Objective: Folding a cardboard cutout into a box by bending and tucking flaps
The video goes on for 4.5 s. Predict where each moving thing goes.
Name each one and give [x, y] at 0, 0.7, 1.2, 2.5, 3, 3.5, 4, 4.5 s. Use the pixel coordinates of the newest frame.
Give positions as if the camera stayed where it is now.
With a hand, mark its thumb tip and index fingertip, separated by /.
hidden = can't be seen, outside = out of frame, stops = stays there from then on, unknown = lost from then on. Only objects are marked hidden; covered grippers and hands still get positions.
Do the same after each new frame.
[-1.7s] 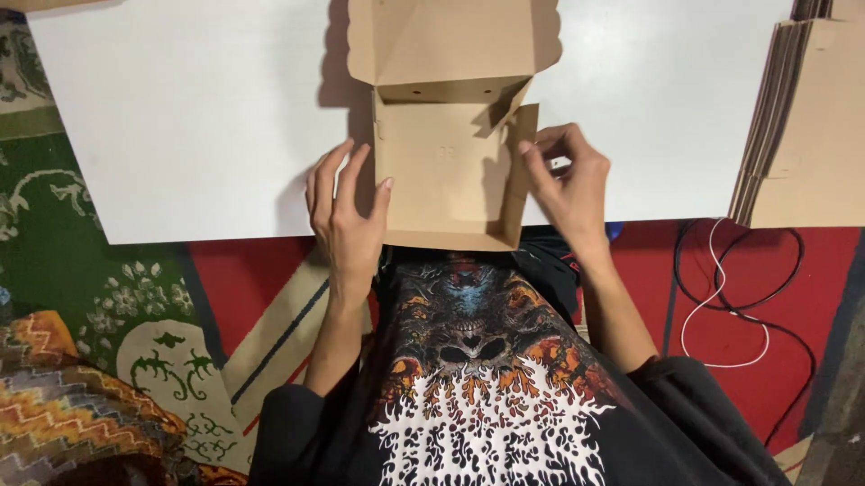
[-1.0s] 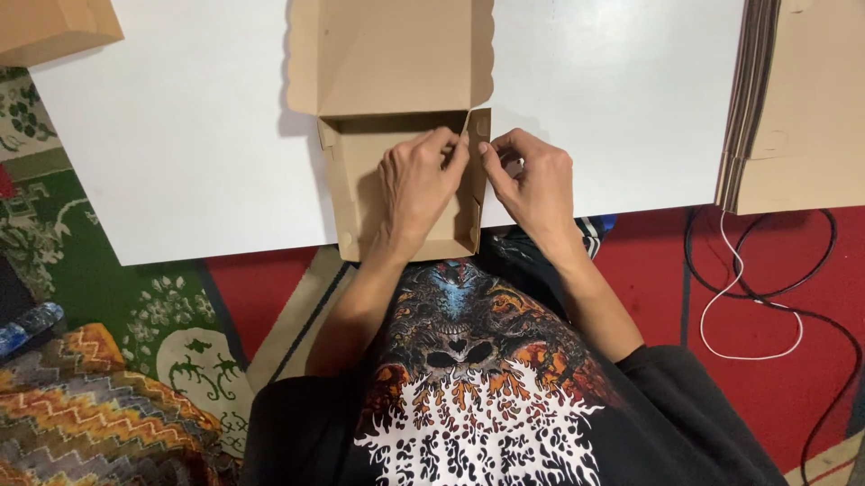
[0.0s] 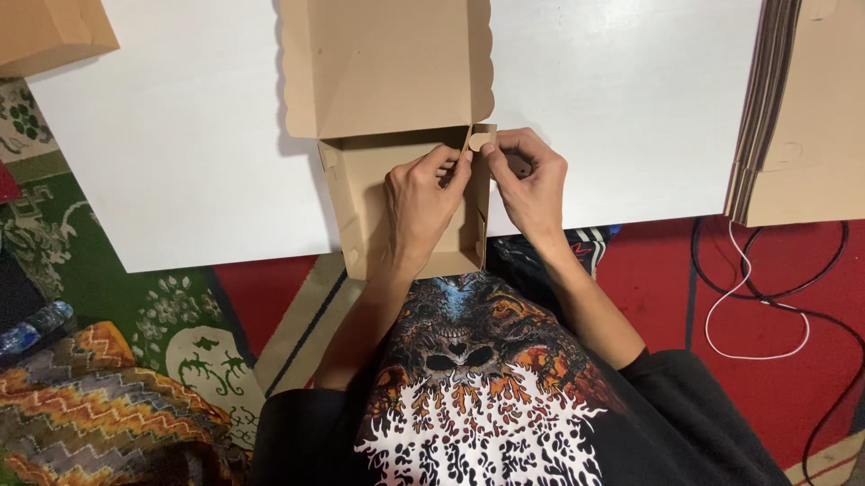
open cardboard box with scalloped lid: [397, 139] [394, 139] [393, 134] [385, 128] [397, 105] [382, 110] [389, 109] [380, 125]
left hand: [465, 154]/[462, 164] [473, 157]/[467, 156] [464, 136]/[464, 134] [438, 159]/[448, 122] [465, 156]/[482, 106] [412, 159]/[441, 98] [476, 153]/[471, 102] [414, 175]/[447, 112]
right hand: [487, 146]/[484, 152] [484, 144]/[484, 151] [484, 141]/[485, 148] [500, 186]/[483, 105] [529, 179]/[501, 86] [526, 191]/[487, 91] [529, 206]/[497, 102] [538, 213]/[507, 111]

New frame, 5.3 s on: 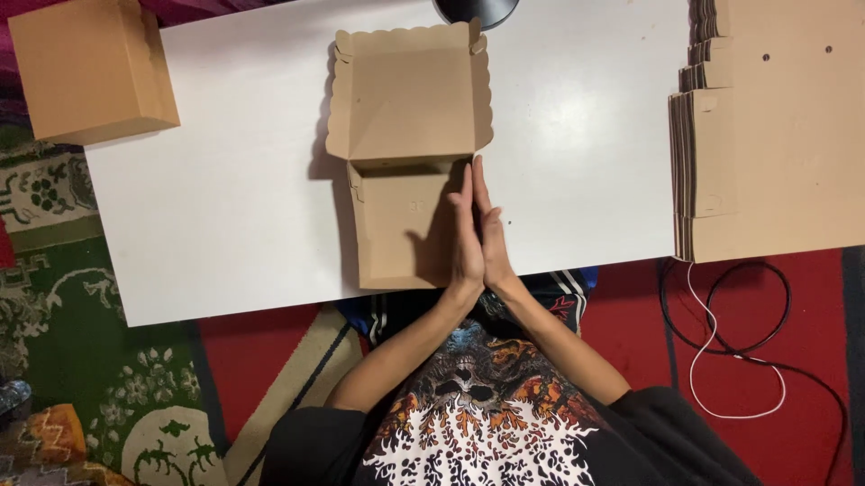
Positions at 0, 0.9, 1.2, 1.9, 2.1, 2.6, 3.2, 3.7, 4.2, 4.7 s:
open cardboard box with scalloped lid: [412, 162] [426, 153] [427, 148] [422, 147] [426, 143] [429, 146] [434, 141] [437, 160] [454, 163] [448, 169]
left hand: [444, 194]/[460, 162] [438, 186]/[458, 157] [445, 182]/[464, 152] [436, 180]/[452, 152] [471, 172]/[481, 147] [448, 174]/[459, 146] [467, 177]/[481, 146] [406, 265]/[411, 251] [426, 248]/[428, 247] [409, 256]/[423, 258]
right hand: [525, 222]/[500, 159] [538, 193]/[512, 143] [536, 186]/[511, 141] [533, 179]/[498, 137] [542, 178]/[509, 134] [546, 175]/[516, 132] [518, 180]/[518, 127] [485, 264]/[476, 247] [433, 252]/[436, 237] [492, 242]/[505, 244]

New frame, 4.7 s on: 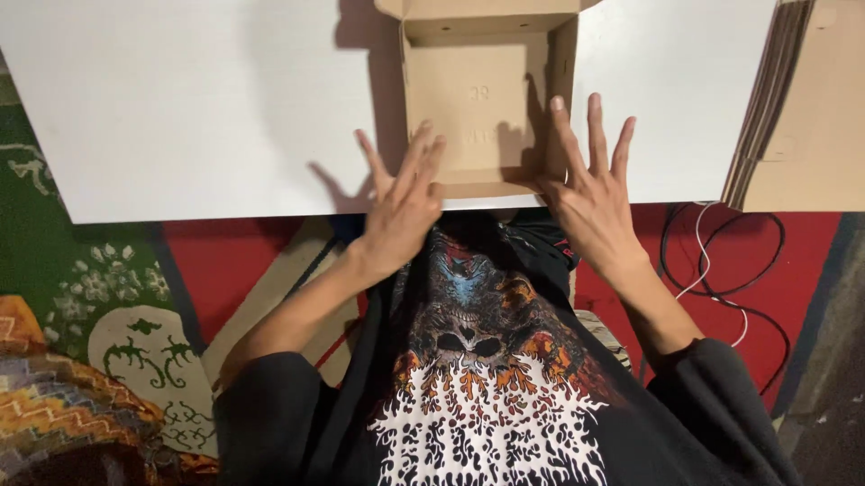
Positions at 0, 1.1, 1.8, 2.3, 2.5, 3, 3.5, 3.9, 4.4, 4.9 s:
open cardboard box with scalloped lid: [487, 74] [504, 77] [484, 57] [498, 30] [507, 26] [486, 10] [487, 9] [491, 17] [478, 22] [488, 11]
left hand: [420, 192]/[438, 197] [427, 183]/[423, 185] [502, 185]/[512, 180] [431, 197]/[435, 194] [423, 198]/[425, 196] [496, 190]/[503, 184] [412, 189]/[417, 181] [422, 189]/[424, 183] [500, 187]/[513, 155] [420, 186]/[422, 178]
right hand: [529, 187]/[544, 190] [459, 194]/[457, 180] [538, 189]/[539, 180] [483, 191]/[484, 175] [471, 187]/[470, 163] [536, 188]/[538, 174] [536, 178]/[543, 169] [455, 189]/[452, 157] [520, 191]/[523, 178] [525, 180]/[528, 169]

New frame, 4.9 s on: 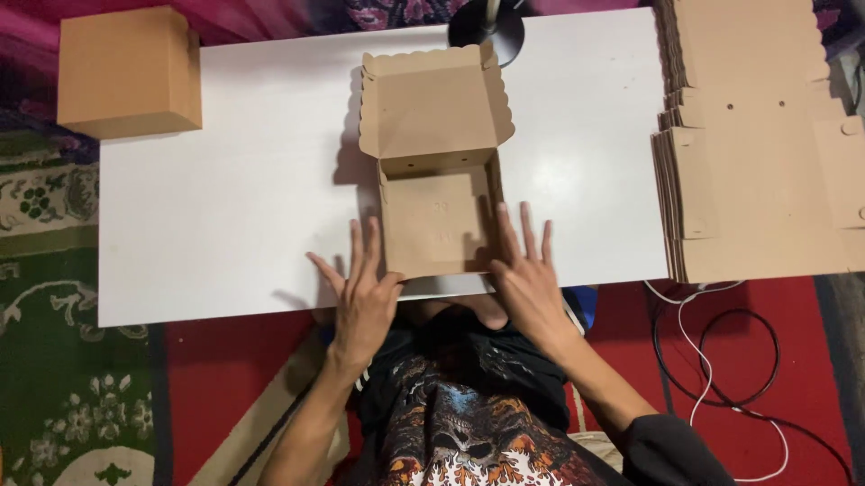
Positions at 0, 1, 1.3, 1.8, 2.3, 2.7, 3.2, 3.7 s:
open cardboard box with scalloped lid: [437, 162] [435, 154] [436, 161] [439, 168] [438, 177] [432, 184] [444, 193] [449, 208]
left hand: [399, 284]/[399, 276] [408, 274]/[410, 270] [409, 282]/[413, 278] [422, 274]/[423, 271] [428, 280]/[424, 276] [383, 257]/[351, 276] [391, 275]/[372, 304] [394, 294]/[381, 327]
right hand: [483, 273]/[485, 266] [503, 267]/[500, 255] [444, 279]/[443, 264] [484, 271]/[477, 258] [484, 269]/[492, 265] [498, 248]/[529, 250] [512, 262]/[545, 289] [514, 280]/[550, 306]

